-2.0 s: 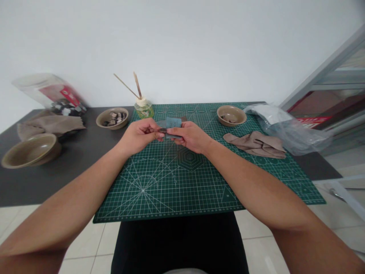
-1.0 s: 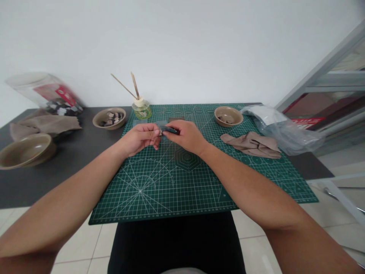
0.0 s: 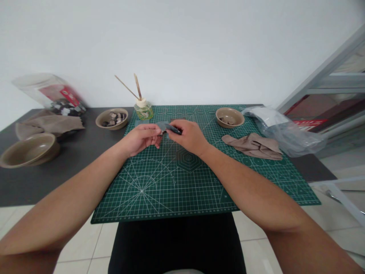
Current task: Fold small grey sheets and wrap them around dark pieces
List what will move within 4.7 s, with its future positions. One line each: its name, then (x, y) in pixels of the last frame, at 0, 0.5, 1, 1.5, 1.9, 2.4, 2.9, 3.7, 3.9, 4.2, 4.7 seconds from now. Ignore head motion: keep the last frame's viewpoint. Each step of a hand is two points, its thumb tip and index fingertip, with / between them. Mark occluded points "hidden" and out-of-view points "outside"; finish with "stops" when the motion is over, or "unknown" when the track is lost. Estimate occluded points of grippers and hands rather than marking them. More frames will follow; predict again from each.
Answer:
small grey sandpaper sheet: (171, 129) (166, 137) (165, 147) (166, 147) (166, 147) (166, 147) (167, 149) stops
small dark piece: (161, 133) (155, 125) (160, 126) (166, 131) (164, 135) (163, 138) (165, 143) stops
left hand: (163, 131)/(159, 136) (157, 123)/(152, 126) (163, 133)/(158, 125) (161, 134)/(160, 124) (157, 135)/(161, 126) (157, 140)/(164, 134) (163, 147)/(162, 144) (164, 145)/(163, 144) (164, 147)/(164, 143) stops
right hand: (167, 132)/(166, 134) (168, 137)/(160, 134) (159, 148)/(161, 141) (167, 133)/(163, 133) (166, 139)/(161, 137) (166, 144)/(164, 142) (167, 144)/(166, 144) (168, 145)/(165, 145) (166, 146)/(165, 145) (166, 146)/(166, 147) (167, 147)/(168, 148)

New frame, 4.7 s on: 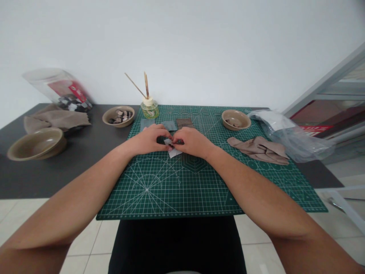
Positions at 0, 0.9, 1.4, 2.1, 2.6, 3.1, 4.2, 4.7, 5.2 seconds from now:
small dark piece: (171, 145) (170, 145) (170, 138) (171, 137) (171, 144) (170, 146) (173, 137) (171, 139) (172, 144)
left hand: (171, 149)/(170, 142) (171, 151)/(169, 143) (171, 151)/(169, 142) (174, 153)/(171, 141) (174, 156)/(173, 140) (171, 156)/(168, 145) (171, 153)/(171, 144) (171, 149)/(171, 143) (171, 149)/(168, 143)
right hand: (172, 146)/(173, 147) (169, 148)/(170, 146) (171, 139)/(166, 136) (172, 136)/(168, 133) (174, 149)/(167, 138) (173, 155)/(167, 145) (175, 140)/(172, 136) (172, 141)/(169, 139) (175, 147)/(174, 147)

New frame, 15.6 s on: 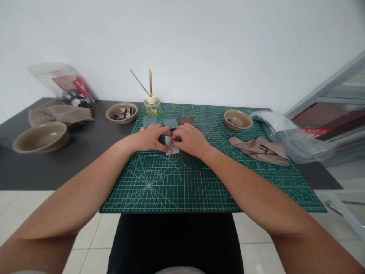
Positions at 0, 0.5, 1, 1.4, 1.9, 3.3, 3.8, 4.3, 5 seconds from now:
small grey sandpaper sheet: (172, 146) (170, 146) (171, 145) (170, 146) (170, 146) (174, 138) (173, 133) (175, 134) (176, 130)
small dark piece: (173, 140) (170, 144) (174, 143) (168, 143) (172, 143) (163, 127) (161, 126) (160, 130) (159, 119)
left hand: (172, 152)/(169, 139) (172, 153)/(169, 139) (172, 153)/(169, 139) (172, 153)/(168, 139) (171, 150)/(168, 139) (165, 129)/(166, 132) (171, 130)/(165, 132) (168, 134)/(166, 133) (160, 120)/(163, 118)
right hand: (173, 141)/(174, 142) (170, 146)/(173, 148) (172, 144)/(175, 144) (168, 145)/(169, 147) (171, 143)/(173, 142) (170, 141)/(171, 136) (172, 139)/(175, 132) (177, 137)/(176, 134) (176, 133)/(176, 133)

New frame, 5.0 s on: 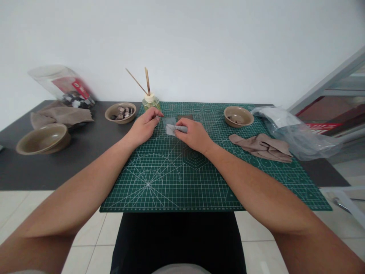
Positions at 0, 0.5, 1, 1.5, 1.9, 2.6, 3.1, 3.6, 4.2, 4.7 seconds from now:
small dark piece: (158, 118) (158, 118) (163, 124) (169, 126) (168, 125) (167, 122) (168, 121) (166, 123) stops
left hand: (159, 119)/(163, 118) (160, 120)/(163, 117) (165, 128)/(165, 123) (173, 133)/(166, 129) (172, 129)/(166, 128) (173, 127)/(165, 127) (172, 126)/(163, 124) (171, 128)/(163, 121) (170, 130)/(159, 124) (170, 131)/(160, 124)
right hand: (175, 132)/(176, 132) (175, 136)/(174, 133) (177, 132)/(176, 133) (179, 129)/(167, 121) (175, 130)/(164, 121) (175, 130)/(163, 119) (181, 126)/(167, 118) (171, 131)/(169, 130) stops

